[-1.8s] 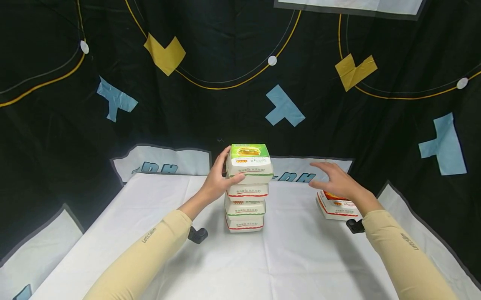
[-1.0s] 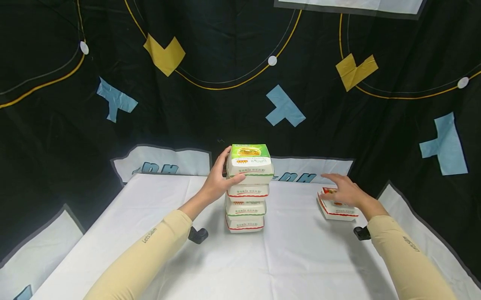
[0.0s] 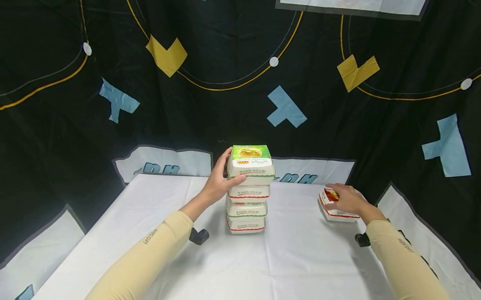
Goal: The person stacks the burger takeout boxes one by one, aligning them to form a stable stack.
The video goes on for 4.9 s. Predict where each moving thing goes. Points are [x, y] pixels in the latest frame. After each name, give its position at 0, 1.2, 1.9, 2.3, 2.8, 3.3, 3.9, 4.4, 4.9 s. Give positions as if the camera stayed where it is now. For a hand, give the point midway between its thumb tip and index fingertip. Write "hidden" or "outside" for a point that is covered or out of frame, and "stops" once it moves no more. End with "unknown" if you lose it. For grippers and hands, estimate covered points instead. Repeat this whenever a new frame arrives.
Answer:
red and white burger box: [340, 205] [340, 206] [339, 208] [340, 208] [340, 208] [338, 205] [337, 202] [334, 198] [330, 193]
right hand: [317, 196] [319, 201] [323, 206] [323, 206] [324, 205] [323, 202] [321, 199] [319, 195] [316, 191]

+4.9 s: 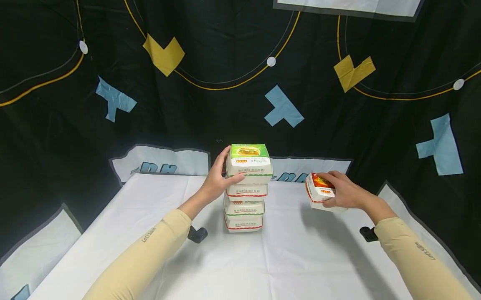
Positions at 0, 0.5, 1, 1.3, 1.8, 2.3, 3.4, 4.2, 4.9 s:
red and white burger box: [327, 192] [322, 186] [316, 181] [314, 180] [310, 177] [306, 171] [296, 161] [290, 154] [281, 145]
right hand: [313, 189] [308, 185] [303, 181] [302, 178] [299, 176] [295, 170] [288, 160] [283, 153] [274, 144]

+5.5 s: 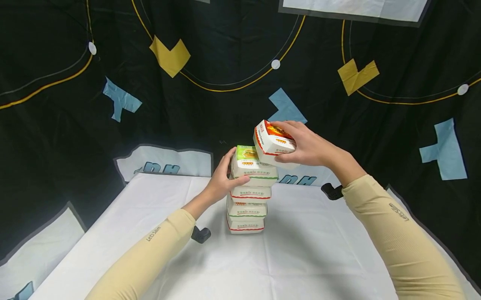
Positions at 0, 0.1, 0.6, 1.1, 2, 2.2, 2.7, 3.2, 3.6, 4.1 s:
red and white burger box: [276, 142] [275, 142] [269, 142] [263, 142] [255, 143] [254, 142] [252, 141] [254, 141] stops
right hand: [267, 141] [266, 140] [260, 139] [253, 140] [245, 140] [243, 139] [242, 139] [245, 139] [248, 141] [250, 141]

